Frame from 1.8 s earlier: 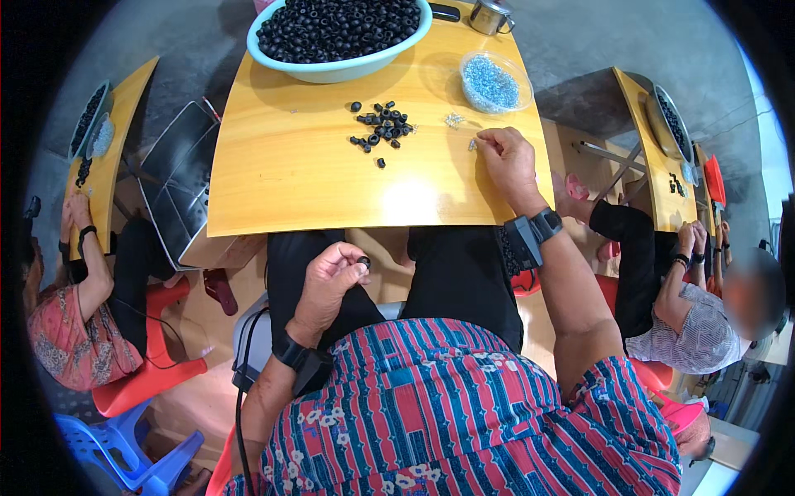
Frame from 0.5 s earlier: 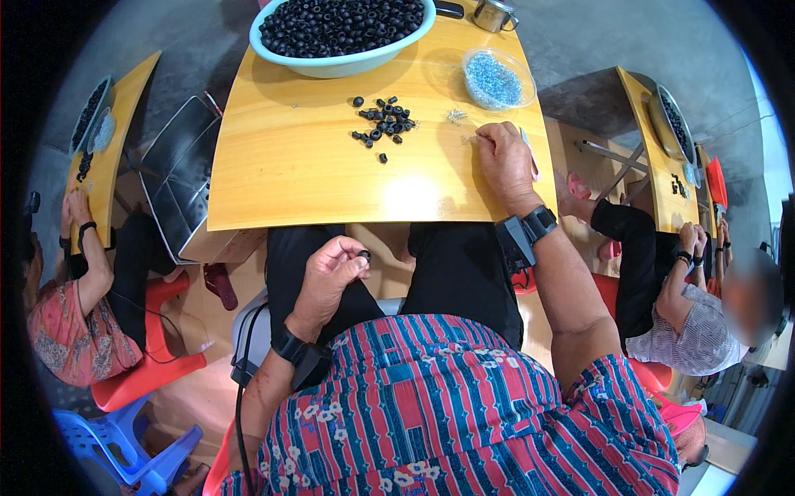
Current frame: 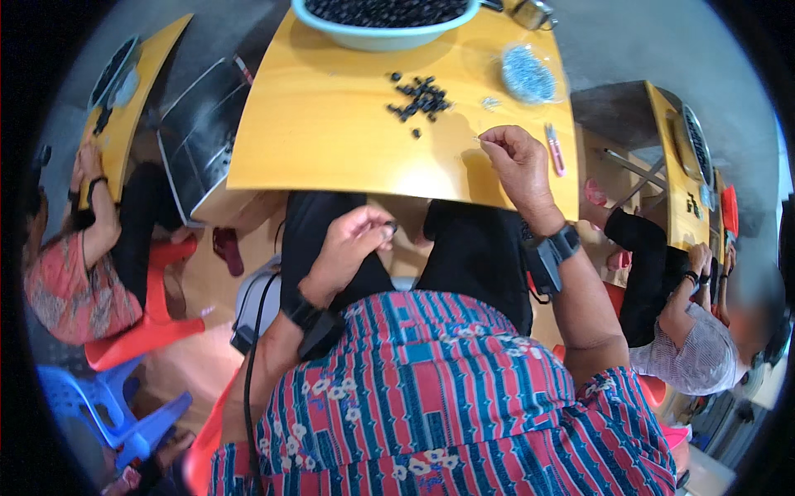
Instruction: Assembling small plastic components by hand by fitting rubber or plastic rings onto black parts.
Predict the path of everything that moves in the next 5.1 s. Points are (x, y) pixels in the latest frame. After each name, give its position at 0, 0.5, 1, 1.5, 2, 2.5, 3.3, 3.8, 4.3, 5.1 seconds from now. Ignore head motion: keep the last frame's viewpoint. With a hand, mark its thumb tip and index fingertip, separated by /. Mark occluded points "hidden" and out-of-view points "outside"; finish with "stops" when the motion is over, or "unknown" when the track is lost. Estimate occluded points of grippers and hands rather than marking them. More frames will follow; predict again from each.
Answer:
small metal spring: (479, 138) (401, 219) (398, 217) (395, 215) (394, 216) (393, 217) (393, 216) hidden hidden hidden
small black plastic insert: (416, 133) (416, 133) (416, 133) (416, 133) (416, 133) (416, 133) (403, 186) (395, 221) stops
right hand: (486, 147)/(486, 144) (419, 218)/(416, 211) (411, 223)/(406, 216) (404, 221)/(400, 211) (402, 229)/(394, 213) (432, 140)/(435, 130) (422, 181)/(412, 176) (406, 212)/(393, 206) stops

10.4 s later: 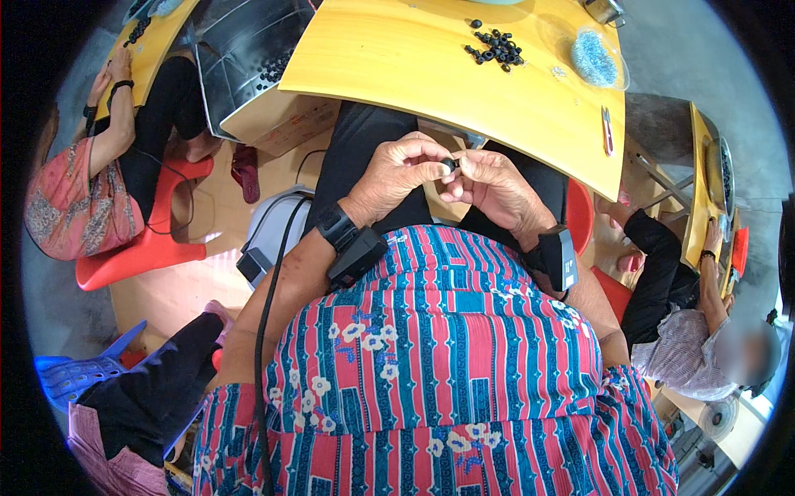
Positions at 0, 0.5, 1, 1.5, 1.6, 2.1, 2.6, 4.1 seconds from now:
left hand: (445, 169)/(449, 162) (444, 170)/(449, 161) (442, 169)/(449, 160) (450, 171)/(457, 142) (450, 175)/(457, 143) (452, 176)/(457, 147) (453, 185)/(461, 152) (448, 173)/(451, 165)
right hand: (467, 159)/(447, 169) (468, 158)/(451, 175) (466, 157)/(448, 175) (452, 163)/(444, 169) (452, 163)/(446, 164) (446, 173)/(446, 165) (448, 179)/(449, 163) (463, 162)/(457, 161)

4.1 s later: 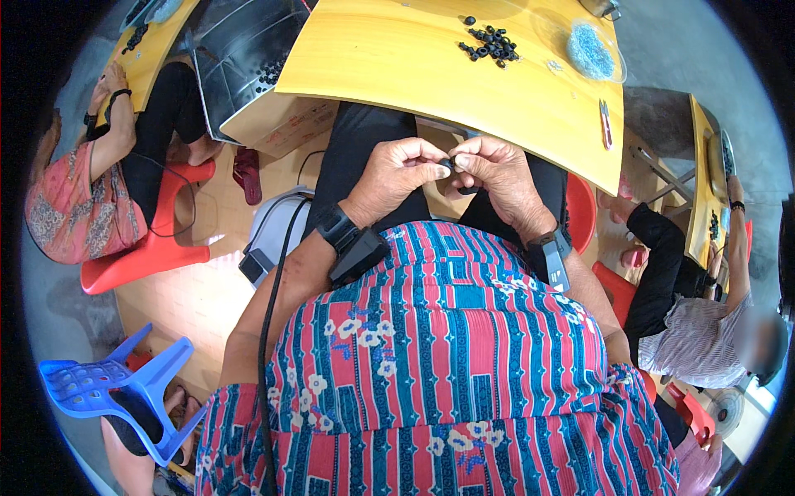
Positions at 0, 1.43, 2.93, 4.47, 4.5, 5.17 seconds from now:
left hand: (444, 169)/(448, 161) (442, 169)/(446, 164) (450, 176)/(458, 150) (448, 171)/(457, 152) (448, 170)/(457, 152) (441, 156)/(454, 146)
right hand: (459, 158)/(453, 157) (459, 162)/(453, 157) (447, 167)/(436, 167) (444, 171)/(435, 167) (443, 171)/(435, 167) (445, 154)/(433, 159)

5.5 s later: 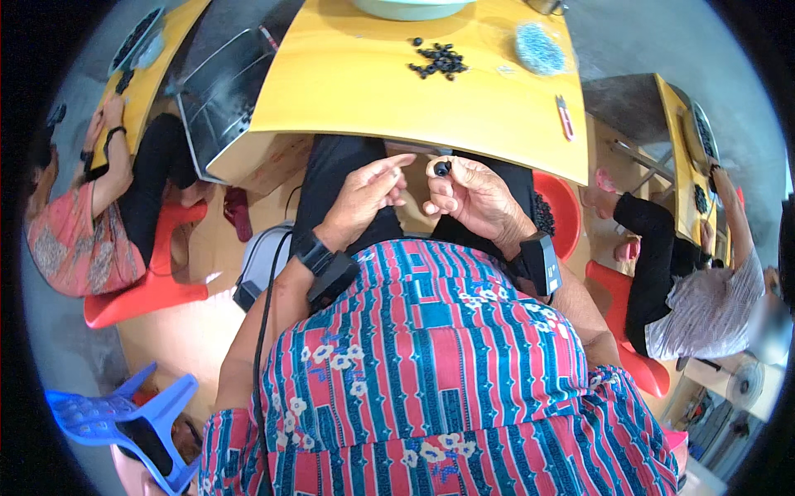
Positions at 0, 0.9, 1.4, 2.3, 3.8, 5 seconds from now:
black round plastic shell: hidden hidden (447, 79) (461, 84) (404, 185) (403, 185)
left hand: (398, 169)/(411, 160) (391, 184)/(401, 172) (401, 186)/(414, 186) (427, 199)/(439, 194) (401, 188)/(406, 180) (400, 189)/(406, 181)
right hand: (460, 159)/(433, 171) (594, 204)/(593, 199) (456, 103)/(454, 91) (468, 90)/(464, 80) (544, 116)/(547, 113) (540, 113)/(543, 111)

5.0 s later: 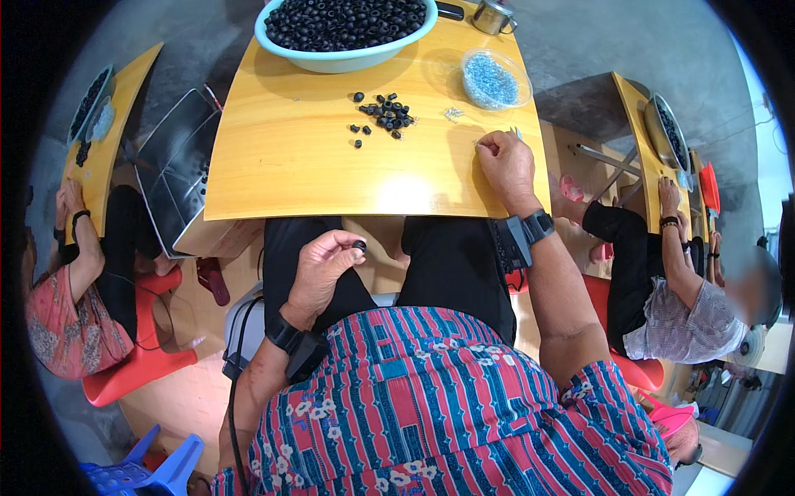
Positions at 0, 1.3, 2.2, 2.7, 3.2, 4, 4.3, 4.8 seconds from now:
black round plastic shell: (359, 247) (360, 239) (359, 228) (357, 233) (361, 236) (358, 234) (357, 234) (362, 240)
small metal spring: (477, 145) (365, 228) (362, 226) (360, 232) (362, 234) (360, 233) (359, 233) (365, 238)
small black plastic insert: (358, 144) (358, 144) (358, 144) (358, 144) (364, 141) (378, 214) (376, 223) (373, 236)
left hand: (357, 251)/(361, 241) (358, 244)/(362, 237) (352, 233)/(360, 227) (353, 240)/(357, 233) (356, 241)/(362, 235) (353, 239)/(359, 233) (352, 238)/(358, 231) (359, 245)/(365, 238)
right hand: (484, 145)/(487, 143) (379, 227)/(375, 220) (370, 229)/(367, 222) (375, 205)/(372, 197) (376, 143)/(375, 131) (387, 214)/(391, 207) (389, 232)/(387, 223) (381, 232)/(372, 227)

